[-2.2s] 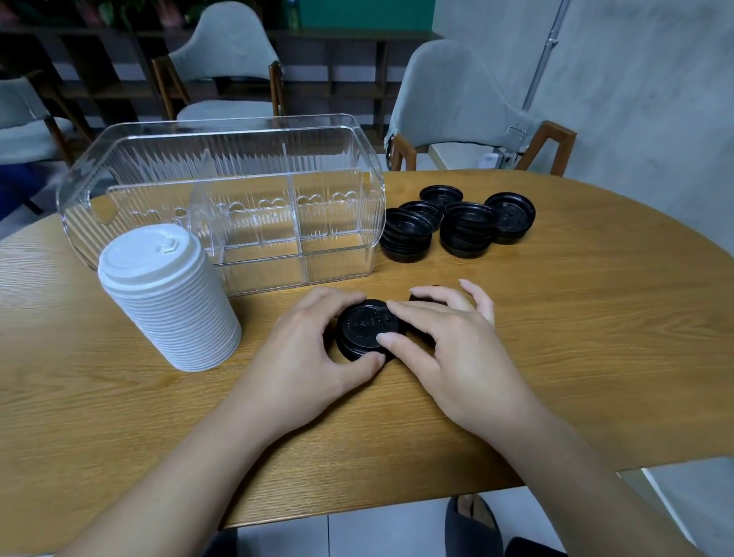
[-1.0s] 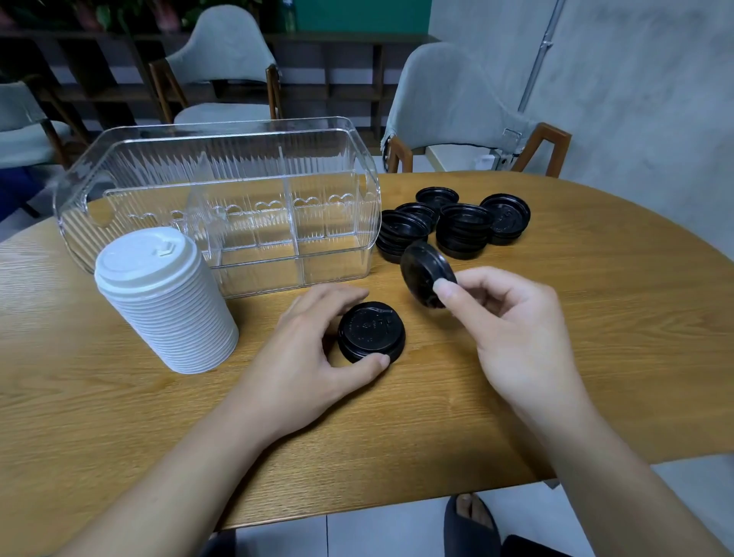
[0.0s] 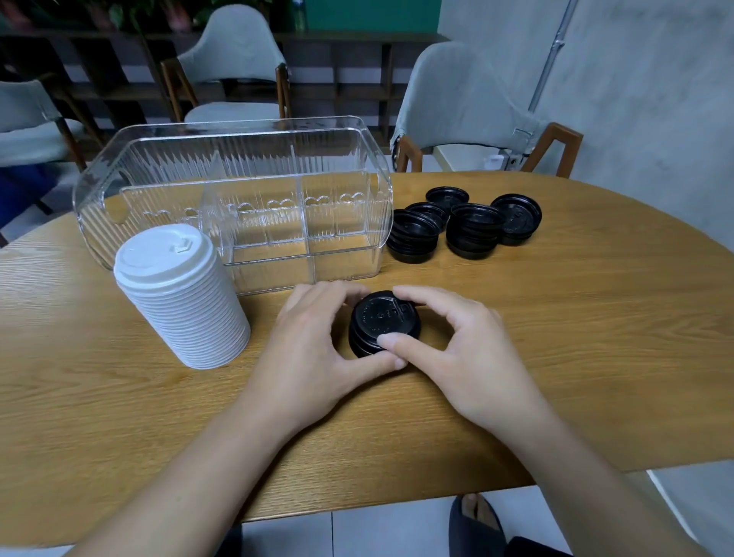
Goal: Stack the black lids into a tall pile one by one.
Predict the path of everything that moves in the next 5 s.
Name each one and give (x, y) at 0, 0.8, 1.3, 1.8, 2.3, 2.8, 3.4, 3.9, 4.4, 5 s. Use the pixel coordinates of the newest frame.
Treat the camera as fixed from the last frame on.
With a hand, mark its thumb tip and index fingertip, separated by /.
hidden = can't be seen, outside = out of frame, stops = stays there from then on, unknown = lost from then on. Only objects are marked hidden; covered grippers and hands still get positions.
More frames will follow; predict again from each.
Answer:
black plastic lid: (412, 225) (412, 225) (412, 225) (412, 225) (412, 226) (427, 252) (397, 269) (398, 291) (400, 306) (385, 319)
left hand: (404, 361)/(372, 297) (394, 361)/(368, 290) (393, 361)/(376, 300) (389, 352)/(368, 278) (392, 346)/(372, 276) (402, 360)/(381, 283) (404, 333)/(367, 244) (388, 334)/(379, 264) (398, 366)/(366, 245) (389, 362)/(359, 252)
right hand: (386, 339)/(395, 290) (376, 350)/(388, 301) (375, 347)/(388, 300) (421, 284)/(427, 255) (416, 246)/(418, 244) (424, 282)/(432, 275) (398, 308)/(402, 294) (397, 329)/(414, 252) (396, 332)/(406, 272) (379, 343)/(387, 281)

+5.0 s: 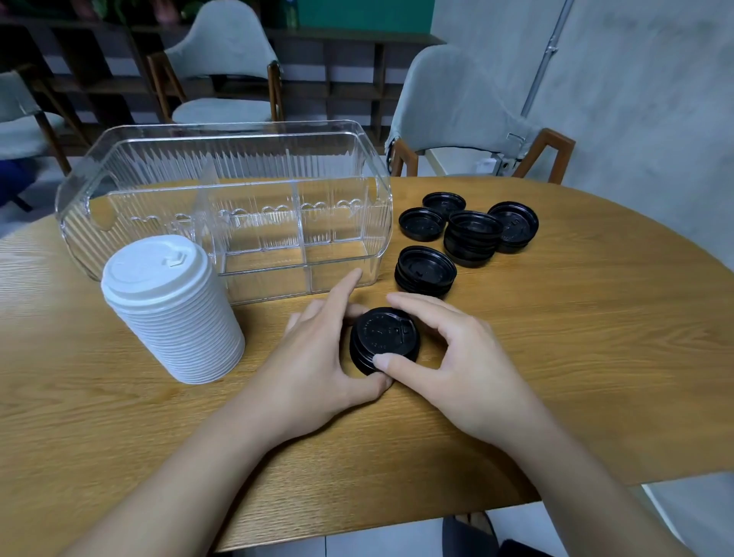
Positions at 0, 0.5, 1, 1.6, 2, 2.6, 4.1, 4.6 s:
black plastic lid: (425, 266) (425, 266) (425, 266) (427, 271) (438, 271) (388, 291) (386, 337) (387, 335)
left hand: (389, 377)/(359, 263) (387, 376)/(361, 268) (387, 377)/(373, 288) (403, 372)/(382, 300) (406, 370)/(380, 294) (393, 346)/(360, 256) (393, 381)/(359, 265) (393, 383)/(361, 272)
right hand: (380, 358)/(388, 293) (375, 361)/(388, 293) (404, 323)/(410, 282) (428, 299)/(428, 295) (427, 300)/(439, 297) (408, 312)/(405, 328) (385, 361)/(386, 302) (373, 359)/(384, 307)

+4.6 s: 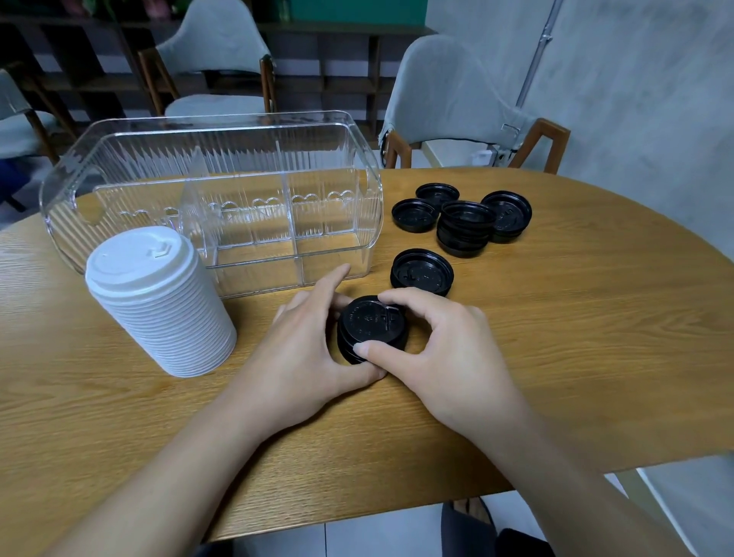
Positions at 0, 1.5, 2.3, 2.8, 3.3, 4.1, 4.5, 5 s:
black plastic lid: (422, 270) (419, 269) (426, 277) (378, 284) (378, 299) (370, 319) stops
left hand: (384, 372)/(352, 262) (393, 351)/(372, 291) (391, 350)/(367, 288) (391, 345)/(355, 253) (383, 336)/(365, 268) (385, 366)/(356, 263) (384, 372)/(361, 264) (386, 374)/(360, 264)
right hand: (364, 348)/(375, 297) (417, 300)/(419, 275) (416, 299)/(431, 305) (402, 299)/(392, 294) (374, 336)/(392, 257) (362, 338)/(376, 285) (362, 349)/(378, 285) (365, 352)/(377, 283)

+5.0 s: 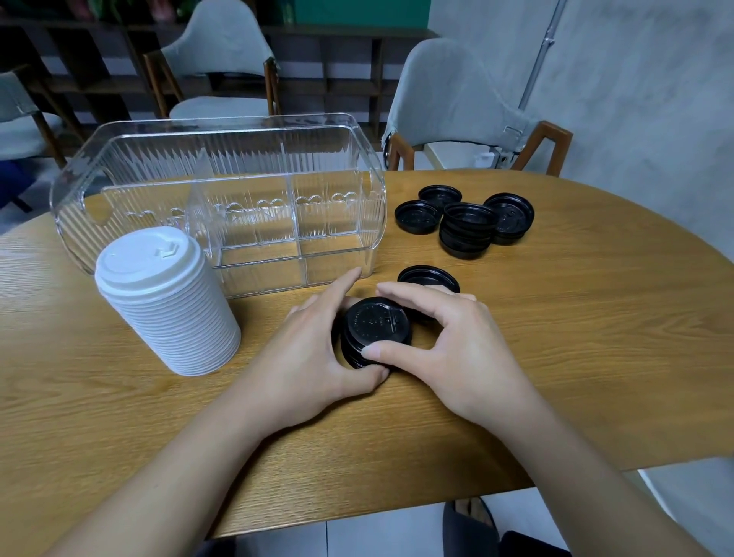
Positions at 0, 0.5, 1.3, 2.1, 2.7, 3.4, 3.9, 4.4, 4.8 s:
black plastic lid: (428, 280) (428, 280) (428, 280) (427, 285) (411, 266) (374, 290) (381, 307) (373, 320) (373, 320)
left hand: (388, 374)/(364, 265) (380, 370)/(366, 270) (388, 369)/(372, 281) (394, 343)/(370, 285) (394, 339)/(364, 266) (383, 330)/(354, 262) (402, 369)/(367, 271) (391, 372)/(363, 264) (390, 368)/(366, 272)
right hand: (368, 351)/(380, 284) (358, 345)/(385, 296) (373, 337)/(389, 277) (423, 313)/(428, 312) (435, 278)/(438, 260) (377, 318)/(402, 253) (376, 330)/(386, 280) (373, 347)/(374, 281) (366, 347)/(380, 283)

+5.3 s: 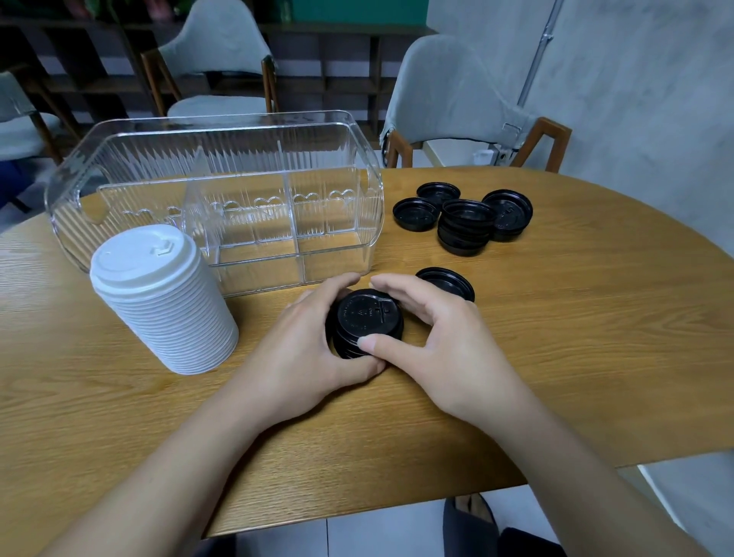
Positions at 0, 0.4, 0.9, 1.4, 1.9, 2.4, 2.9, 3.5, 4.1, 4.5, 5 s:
black plastic lid: (445, 285) (445, 285) (441, 289) (435, 290) (426, 267) (374, 288) (378, 300) (371, 314) (371, 316) (372, 315) (368, 308)
left hand: (385, 365)/(364, 274) (394, 356)/(370, 275) (391, 340)/(372, 283) (394, 344)/(370, 284) (393, 338)/(364, 262) (379, 329)/(353, 252) (378, 342)/(368, 250) (389, 368)/(353, 244) (395, 368)/(352, 252) (391, 366)/(366, 264) (393, 345)/(372, 280)
right hand: (367, 343)/(373, 281) (372, 334)/(385, 263) (431, 308)/(432, 303) (426, 307)/(433, 316) (432, 280)/(436, 281) (403, 302)/(407, 255) (388, 334)/(394, 262) (372, 338)/(372, 285) (365, 346)/(378, 284) (366, 347)/(378, 281) (423, 313)/(426, 287)

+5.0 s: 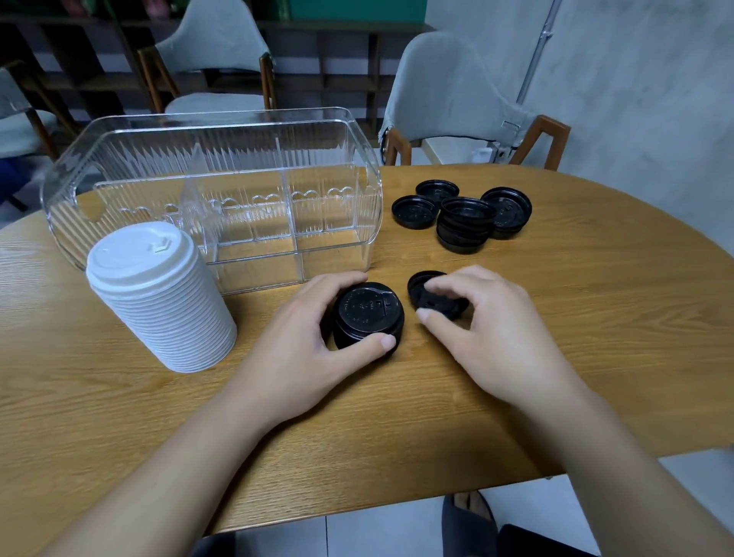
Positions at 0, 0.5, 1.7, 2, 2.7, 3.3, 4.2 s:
black plastic lid: (436, 294) (431, 289) (383, 284) (382, 283) (370, 303) (368, 306) (374, 299)
left hand: (392, 342)/(371, 277) (386, 327)/(366, 270) (388, 328)/(361, 254) (376, 316)/(362, 250) (392, 354)/(354, 251) (390, 357)/(348, 244) (389, 340)/(369, 271)
right hand: (422, 310)/(425, 284) (426, 302)/(429, 305) (423, 275)/(415, 232) (399, 317)/(401, 253) (370, 326)/(377, 280) (361, 330)/(375, 281) (367, 325)/(381, 276)

